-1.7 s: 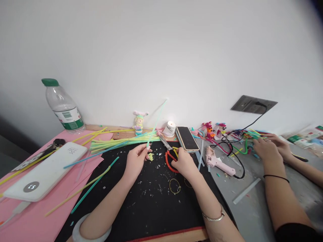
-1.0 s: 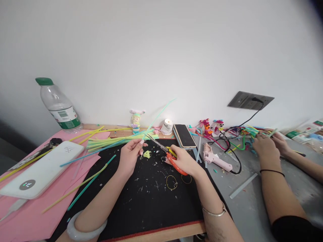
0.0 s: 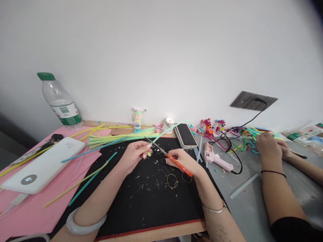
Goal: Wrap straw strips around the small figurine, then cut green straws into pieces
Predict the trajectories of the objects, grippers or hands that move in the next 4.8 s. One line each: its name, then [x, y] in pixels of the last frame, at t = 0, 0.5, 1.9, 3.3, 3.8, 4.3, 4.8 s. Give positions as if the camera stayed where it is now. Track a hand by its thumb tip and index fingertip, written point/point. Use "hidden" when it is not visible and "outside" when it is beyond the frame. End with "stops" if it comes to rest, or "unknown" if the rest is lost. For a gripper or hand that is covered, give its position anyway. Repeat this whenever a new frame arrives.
long mint-green straw: [167, 130] [174, 136] [178, 138] [177, 146] [179, 139] [158, 142] [179, 137]
short mint-green straw piece: hidden [148, 143] [159, 159] [159, 166] [158, 160] [160, 167] [159, 167]
left hand: [152, 145]/[152, 147] [150, 143]/[149, 145] [156, 157]/[159, 159] [153, 145]/[150, 152] [162, 164]/[155, 170] [162, 172]/[156, 177] [160, 155]/[159, 153]
right hand: [166, 160]/[177, 162] [167, 158]/[177, 160] [169, 138]/[163, 136] [161, 145]/[163, 154] [160, 148]/[167, 156] [156, 157]/[164, 166] [164, 143]/[166, 154]

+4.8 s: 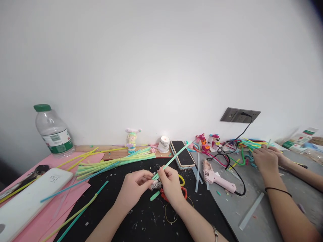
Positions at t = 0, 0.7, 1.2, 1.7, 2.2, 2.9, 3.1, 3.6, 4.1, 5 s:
long mint-green straw: [173, 159] [177, 163] [188, 158] [182, 158] [178, 160] [179, 164] [178, 163] [173, 162] [173, 163] [176, 163]
short mint-green straw piece: [154, 196] [154, 196] [157, 194] [154, 178] [153, 176] [153, 177] [153, 178] stops
left hand: [155, 180]/[154, 178] [150, 176]/[154, 181] [156, 191]/[153, 190] [153, 180]/[151, 183] [152, 175]/[155, 172] [151, 175]/[156, 171] [156, 179]/[156, 173] [155, 177]/[155, 174] [155, 178]/[156, 175] [156, 180]/[155, 179]
right hand: [159, 166]/[162, 178] [156, 170]/[157, 180] [168, 160]/[169, 170] [165, 163]/[167, 172] [160, 167]/[162, 176] [158, 169]/[158, 179] [157, 170]/[158, 180] [160, 167]/[162, 175] [156, 170]/[159, 177] [156, 171]/[159, 178]

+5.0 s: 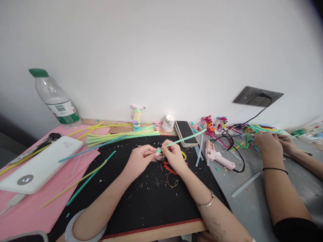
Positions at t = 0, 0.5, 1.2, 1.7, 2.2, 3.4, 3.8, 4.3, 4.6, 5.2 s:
long mint-green straw: [182, 140] [178, 138] [180, 138] [180, 138] [164, 141] [162, 148] [161, 149] [161, 150] stops
short mint-green straw piece: [158, 152] [156, 151] [147, 139] [156, 150] hidden hidden hidden hidden hidden hidden
left hand: [161, 153]/[159, 153] [160, 152]/[157, 152] [147, 141]/[146, 140] [158, 151]/[157, 150] [149, 142]/[148, 146] [158, 152]/[155, 157] [159, 154]/[156, 161] [158, 152]/[157, 154] [158, 153]/[154, 157] [155, 154]/[153, 159]
right hand: [161, 145]/[164, 151] [166, 141]/[166, 151] [167, 140]/[168, 150] [164, 142]/[165, 154] [160, 149]/[155, 163] [163, 146]/[163, 150] [163, 146]/[162, 150] [161, 147]/[162, 152] stops

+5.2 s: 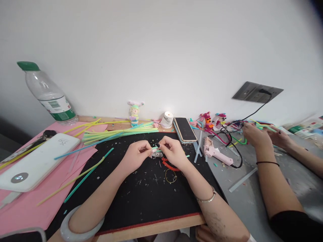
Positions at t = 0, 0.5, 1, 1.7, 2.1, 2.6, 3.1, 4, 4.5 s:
long mint-green straw: [158, 149] [158, 147] [158, 147] [156, 147] [154, 146] [155, 148] [155, 148] [160, 140] [145, 126]
left hand: [153, 151]/[151, 155] [153, 150]/[155, 147] [154, 149]/[155, 148] [152, 146]/[152, 147] [153, 147]/[153, 144] [150, 147]/[152, 149] [150, 147]/[153, 151] [148, 144]/[150, 145] [141, 136]/[141, 136]
right hand: [160, 145]/[161, 149] [159, 144]/[161, 148] [159, 144]/[162, 149] [156, 149]/[154, 147] [158, 147]/[157, 148] [157, 149]/[157, 152] [158, 149]/[158, 151] [162, 142]/[159, 138] [173, 154]/[171, 153]

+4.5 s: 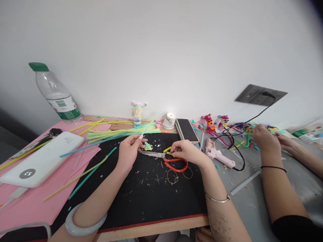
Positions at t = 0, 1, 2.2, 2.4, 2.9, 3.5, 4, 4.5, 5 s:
scissors with red and yellow handles: [165, 155] [169, 145] [168, 150] [168, 150] [170, 144] stops
long mint-green straw: [148, 126] [147, 122] [161, 130] [161, 130] [156, 135] stops
small yellow-green craft piece: [148, 148] [148, 148] [148, 148] [148, 148] [148, 148] [148, 148] [145, 146] [139, 145] [128, 138]
left hand: [144, 136]/[144, 137] [140, 135]/[141, 138] [151, 141]/[151, 146] [151, 141]/[151, 147] [145, 140]/[147, 140] [148, 146]/[151, 145] [140, 144]/[146, 141] [138, 138]/[142, 132] [146, 143]/[147, 140]
right hand: [175, 155]/[173, 154] [166, 151]/[173, 149] [165, 155]/[175, 154] [165, 154]/[175, 156] [168, 147]/[178, 151] stops

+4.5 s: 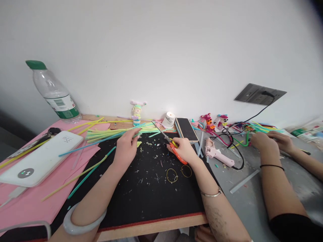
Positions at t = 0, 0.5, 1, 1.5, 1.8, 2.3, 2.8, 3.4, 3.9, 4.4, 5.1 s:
scissors with red and yellow handles: [170, 142] [170, 142] [172, 141] [173, 141] [173, 140] [171, 142] [163, 144] stops
long mint-green straw: [155, 134] [155, 134] [155, 134] [159, 134] [155, 134] [151, 132] [147, 130] [159, 143] [163, 143] [167, 154] [170, 144]
short mint-green straw piece: [144, 142] [146, 142] [154, 151] stops
short mint-green straw piece: hidden hidden [151, 141] [149, 142] [143, 139] [138, 138] [132, 136] [147, 144] hidden hidden [147, 137]
small yellow-green craft piece: [138, 144] [127, 138] stops
left hand: [138, 137]/[142, 131] [145, 142]/[147, 139] [150, 136]/[152, 133] [152, 137]/[151, 139] [146, 135]/[146, 136] [138, 130]/[138, 132] [134, 127]/[135, 128] [150, 137]/[150, 138] [153, 140]/[154, 137] [155, 139]/[154, 142] [154, 138]/[151, 146]
right hand: [169, 146]/[177, 149] [169, 145]/[177, 149] [169, 144]/[178, 148] [169, 144]/[178, 148] [169, 144]/[178, 148] [167, 146]/[176, 148] [169, 144]/[169, 135] [165, 144]/[163, 147] [166, 141]/[167, 146] [161, 145]/[159, 147] [161, 142]/[159, 142]

